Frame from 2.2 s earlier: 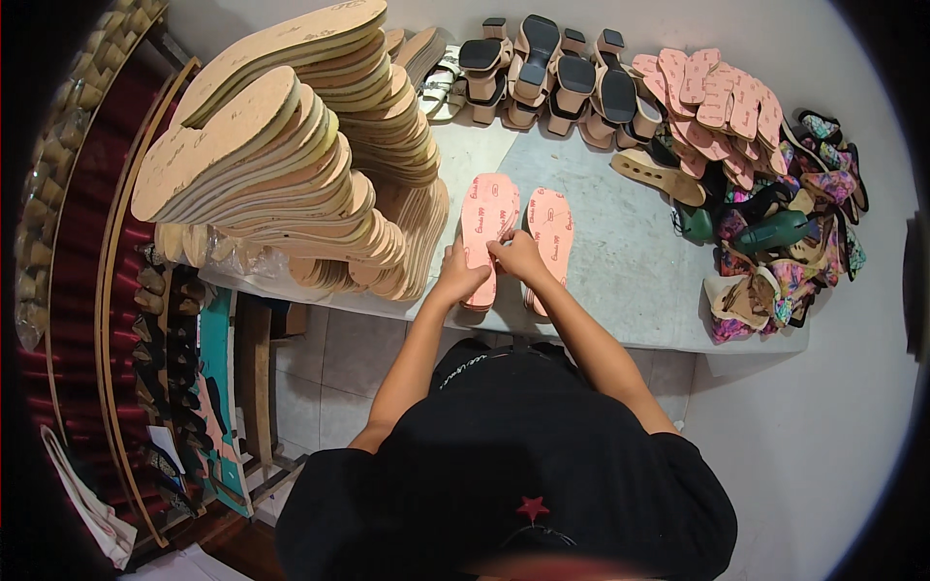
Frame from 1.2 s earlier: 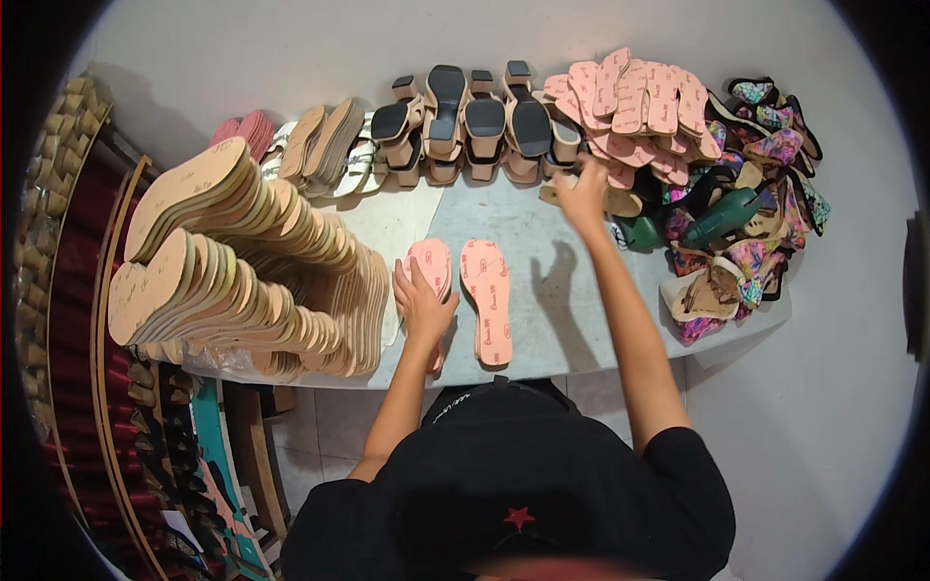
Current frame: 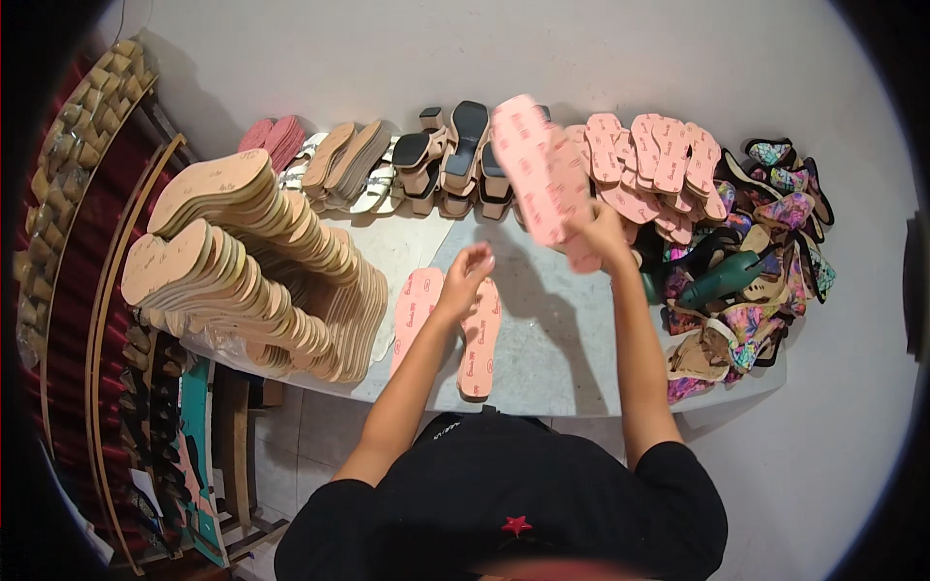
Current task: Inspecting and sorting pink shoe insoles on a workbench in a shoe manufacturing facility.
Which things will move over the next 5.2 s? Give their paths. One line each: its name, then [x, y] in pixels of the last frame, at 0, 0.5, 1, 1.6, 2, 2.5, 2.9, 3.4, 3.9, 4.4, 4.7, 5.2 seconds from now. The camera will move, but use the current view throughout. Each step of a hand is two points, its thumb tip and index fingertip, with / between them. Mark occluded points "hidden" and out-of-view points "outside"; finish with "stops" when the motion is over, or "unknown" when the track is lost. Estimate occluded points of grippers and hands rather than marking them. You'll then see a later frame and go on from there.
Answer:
pink insole: [529, 168] [460, 276] [429, 311] [425, 313] [425, 314] [426, 314] [424, 311] [414, 322] [414, 322] [414, 322] [414, 322] hidden
pink insole: [571, 196] [529, 269] [506, 301] [487, 330] [485, 332] [474, 328] [478, 335] [478, 335] [478, 335] [478, 335] [478, 335] hidden
pink insole: hidden hidden hidden hidden hidden hidden [648, 152] [655, 147] [654, 137] [478, 234] [449, 283] [423, 319]
pink insole: hidden hidden hidden hidden hidden hidden hidden hidden [667, 148] [485, 246] [490, 287] [473, 325]
left hand: [494, 264]/[487, 250] [461, 285]/[460, 261] [427, 306]/[412, 286] [432, 325]/[397, 292] [433, 328]/[400, 293] [435, 329]/[399, 291] [459, 318]/[422, 276] [520, 313]/[504, 275] [512, 310]/[498, 280] [480, 255]/[493, 252] [446, 294]/[456, 293] [412, 316]/[401, 296]
right hand: [569, 222]/[572, 212] [537, 288]/[541, 267] [518, 314]/[530, 293] [484, 337]/[520, 322] [484, 341]/[519, 317] [472, 339]/[502, 313] [491, 319]/[527, 298] [647, 162]/[684, 146] [644, 150]/[667, 136] [494, 287]/[519, 243] [479, 318]/[508, 289] [470, 344]/[508, 316]

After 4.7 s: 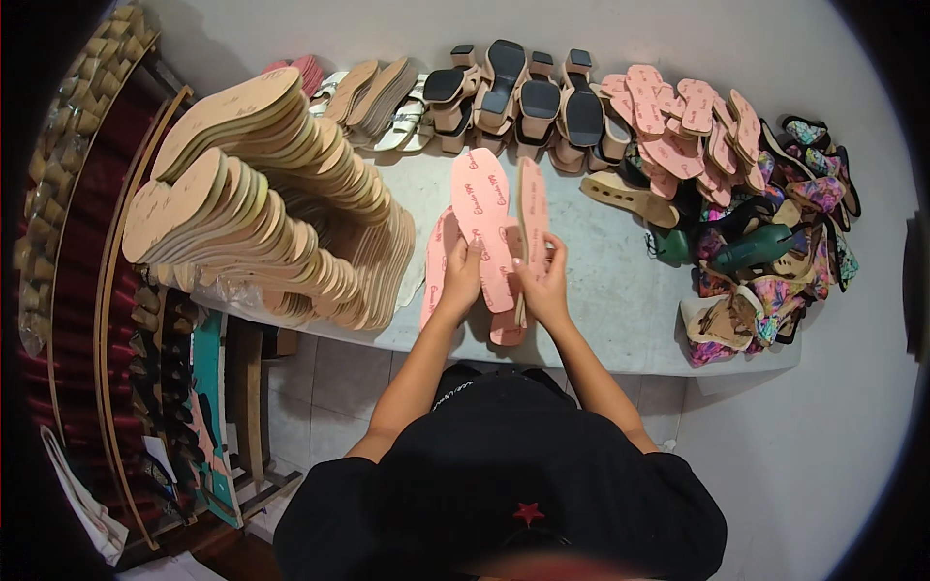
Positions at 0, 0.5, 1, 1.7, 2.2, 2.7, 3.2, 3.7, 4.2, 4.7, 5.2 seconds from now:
pink insole: [484, 227] [451, 264] [450, 260] [452, 256] [447, 265] stops
pink insole: [532, 232] [509, 272] [510, 274] [512, 274] [516, 273] [516, 273] [516, 273] hidden hidden hidden hidden
pink insole: hidden hidden hidden [698, 107] [698, 110] [604, 150] [581, 204] [511, 277] [504, 290] hidden hidden
pink insole: hidden hidden hidden [746, 126] [746, 126] [746, 126] [744, 125] [721, 107] [535, 262] [516, 276] [512, 274]
left hand: [480, 239]/[489, 238] [440, 262]/[427, 240] [458, 280]/[430, 244] [488, 268]/[454, 229] [543, 250]/[527, 217] [611, 163]/[609, 164] [580, 233]/[573, 215] [507, 299]/[499, 280] [503, 292]/[489, 275] [497, 278]/[500, 268] [485, 274]/[503, 265]
right hand: [514, 265]/[544, 236] [500, 292]/[541, 264] [503, 280]/[543, 264] [510, 271]/[549, 252] [694, 113]/[722, 120] [645, 187]/[648, 172] [729, 133]/[758, 139] [697, 146]/[737, 139] [532, 313]/[567, 278] [510, 317]/[543, 288] [520, 285]/[540, 269]

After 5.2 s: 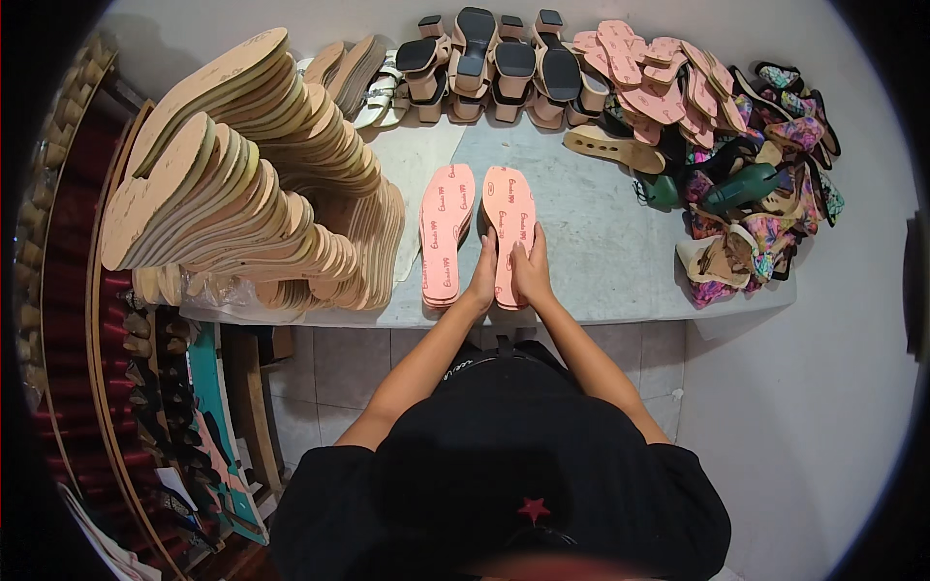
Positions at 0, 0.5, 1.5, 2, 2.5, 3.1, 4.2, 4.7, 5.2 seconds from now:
pink insole: hidden hidden [716, 61] [642, 95] [624, 123] [603, 126] [513, 230] stops
pink insole: hidden hidden hidden [735, 86] [717, 83] [649, 116] [518, 221] stops
left hand: [484, 234]/[499, 226] [538, 225]/[519, 195] [648, 127]/[643, 119] [620, 84]/[655, 91] [631, 115]/[642, 120] [591, 117]/[625, 117] [520, 235]/[506, 221] [512, 253]/[499, 230] [543, 219]/[512, 182]
right hand: [519, 243]/[535, 226] [582, 212]/[593, 200] [704, 89]/[732, 76] [639, 178]/[671, 128] [713, 96]/[730, 85] [651, 164]/[669, 134] [534, 233]/[536, 222] [527, 241]/[533, 228] [591, 167]/[606, 153]

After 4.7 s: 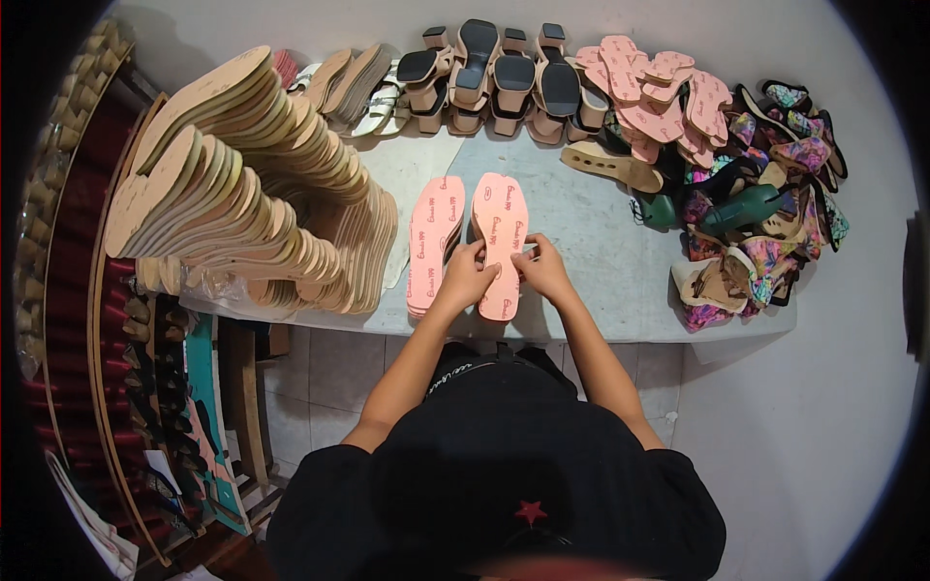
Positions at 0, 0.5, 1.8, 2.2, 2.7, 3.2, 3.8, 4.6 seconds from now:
pink insole: hidden hidden [656, 136] [641, 145] [594, 156] [502, 235] stops
pink insole: hidden hidden [636, 103] [631, 123] [630, 139] [591, 181] [589, 224] [435, 236]
left hand: [498, 268]/[487, 244] [528, 235]/[499, 197] [608, 102]/[626, 108] [593, 116]/[624, 119] [545, 129]/[577, 125] [496, 219]/[483, 211] [506, 234]/[490, 211] [437, 238]/[428, 220]
right hand: [514, 257]/[523, 243] [584, 184]/[600, 171] [652, 175]/[652, 152] [619, 185]/[642, 153] [614, 212]/[634, 178] [577, 232]/[592, 210] [567, 271]/[588, 253] [422, 274]/[453, 243]

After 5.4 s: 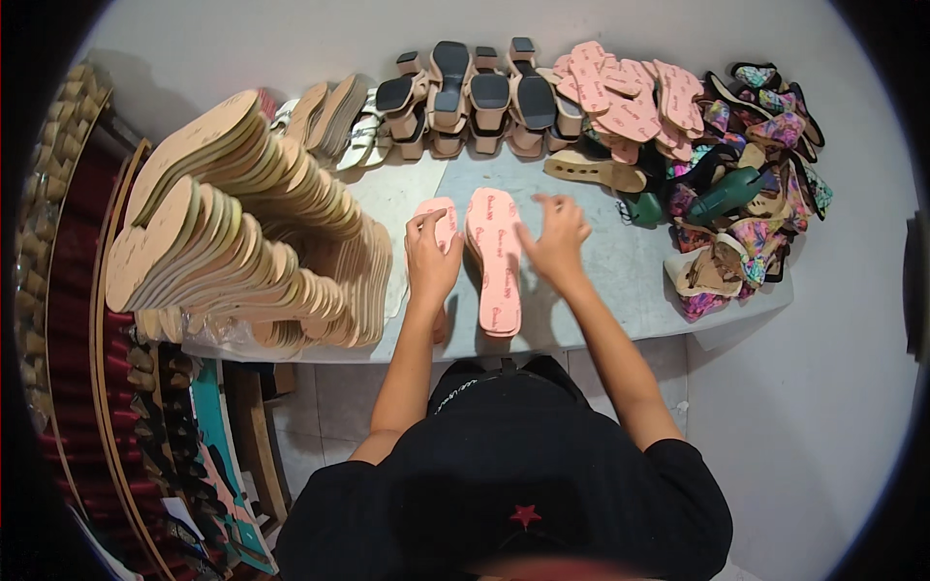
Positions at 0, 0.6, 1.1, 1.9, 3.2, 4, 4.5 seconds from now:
bunch of pink insoles: [679, 97] [680, 96] [626, 88] [416, 234] [429, 261] [430, 256] [424, 263]
left hand: [460, 237]/[443, 212] [537, 217]/[530, 199] [524, 189]/[522, 176] [363, 217]/[439, 196] [429, 268]/[412, 259] [433, 274]/[413, 258] [536, 193]/[514, 165]
right hand: [520, 228]/[539, 198] [650, 110]/[684, 97] [607, 146]/[635, 113] [436, 320]/[447, 261] [427, 327]/[442, 273] [453, 301]/[462, 261] [618, 160]/[635, 139]

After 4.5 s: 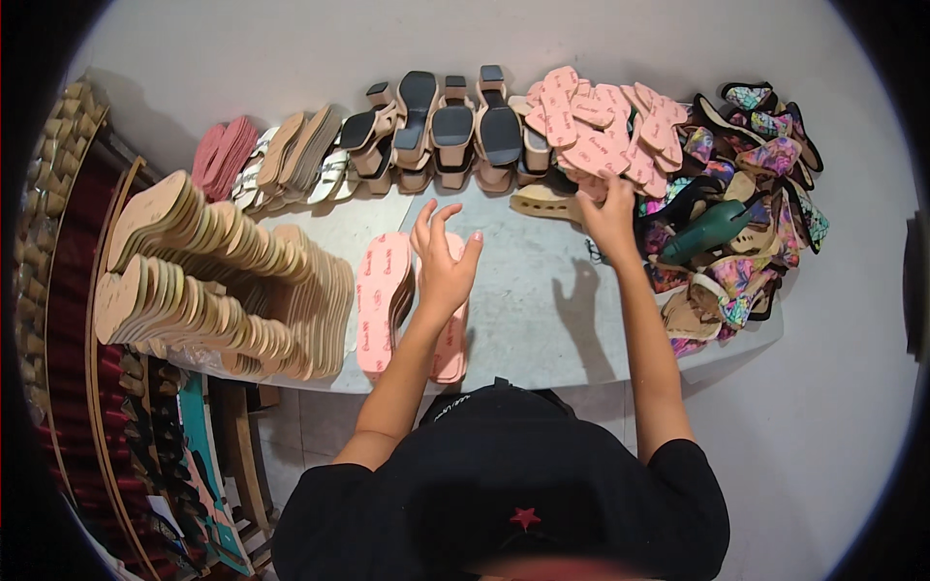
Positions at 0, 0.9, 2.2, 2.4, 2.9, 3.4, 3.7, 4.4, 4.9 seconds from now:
bunch of pink insoles: [561, 106] [560, 105] [441, 181] [412, 205] [379, 240] [376, 282] [381, 292] stops
left hand: [478, 238]/[458, 210] [546, 143]/[543, 143] [411, 205]/[418, 183] [394, 227]/[438, 212] [384, 255]/[407, 237] [374, 283]/[381, 271] [374, 296]/[370, 283] [394, 304]/[356, 278] [406, 330]/[362, 277]
right hand: [580, 197]/[601, 172] [561, 131]/[587, 100] [463, 244]/[501, 202] [428, 276]/[462, 230] [398, 313]/[426, 254] [401, 320]/[412, 285] [396, 339]/[403, 310] [397, 341]/[404, 311] [436, 300]/[442, 275]

